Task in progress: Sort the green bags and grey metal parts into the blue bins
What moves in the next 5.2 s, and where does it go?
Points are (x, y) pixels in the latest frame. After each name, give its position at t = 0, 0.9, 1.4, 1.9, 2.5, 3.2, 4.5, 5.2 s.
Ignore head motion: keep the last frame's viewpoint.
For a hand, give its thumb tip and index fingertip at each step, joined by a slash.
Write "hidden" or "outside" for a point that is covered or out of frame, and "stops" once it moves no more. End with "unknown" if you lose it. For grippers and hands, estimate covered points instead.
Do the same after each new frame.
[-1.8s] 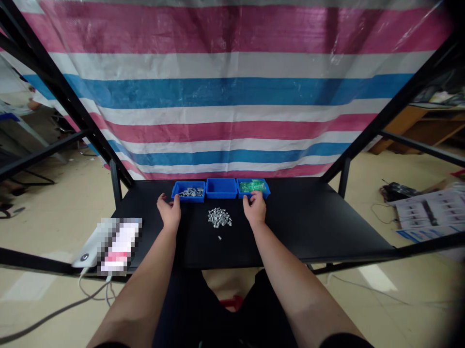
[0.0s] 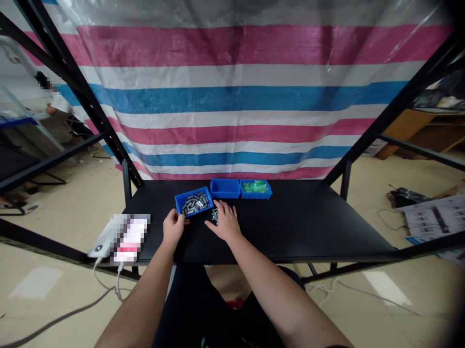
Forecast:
blue bin for grey metal parts: (194, 202) (178, 209) (184, 208) (190, 208) (191, 209) (186, 208) (184, 204) (186, 203)
bunch of grey metal parts: (195, 204) (180, 210) (185, 209) (195, 211) hidden hidden hidden hidden
left hand: (185, 214)/(180, 219) (171, 225)/(168, 233) (181, 225)/(177, 233) (191, 229)/(173, 211) (192, 230)/(179, 212) (187, 227)/(174, 217) (188, 221)/(173, 211) (184, 221)/(172, 207)
right hand: (207, 222)/(215, 201) (183, 220)/(198, 201) (194, 202)/(205, 197) (203, 204)/(205, 198) (203, 202)/(203, 199) (193, 203)/(201, 200) (188, 213)/(191, 202) (182, 216)/(182, 207)

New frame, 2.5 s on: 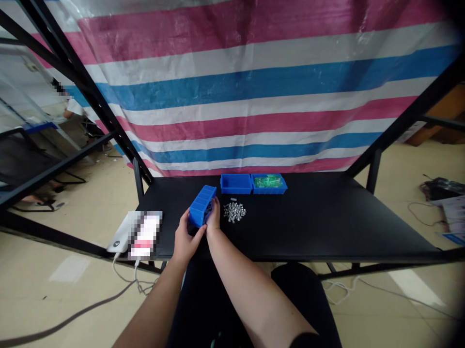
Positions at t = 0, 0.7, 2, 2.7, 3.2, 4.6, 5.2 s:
blue bin for grey metal parts: (202, 206) (197, 205) (195, 201) (197, 200) (197, 200) (189, 198) (187, 196)
left hand: (204, 227)/(190, 209) (199, 224)/(186, 214) (199, 218)/(184, 208) (196, 218)/(183, 204) (196, 219)/(186, 201) (193, 216)/(178, 209) (191, 212)/(174, 206)
right hand: (214, 199)/(214, 195) (204, 200)/(211, 196) (199, 210)/(201, 199) (193, 213)/(193, 204) (194, 213)/(195, 201) (196, 211)/(201, 195) (199, 210)/(196, 201)

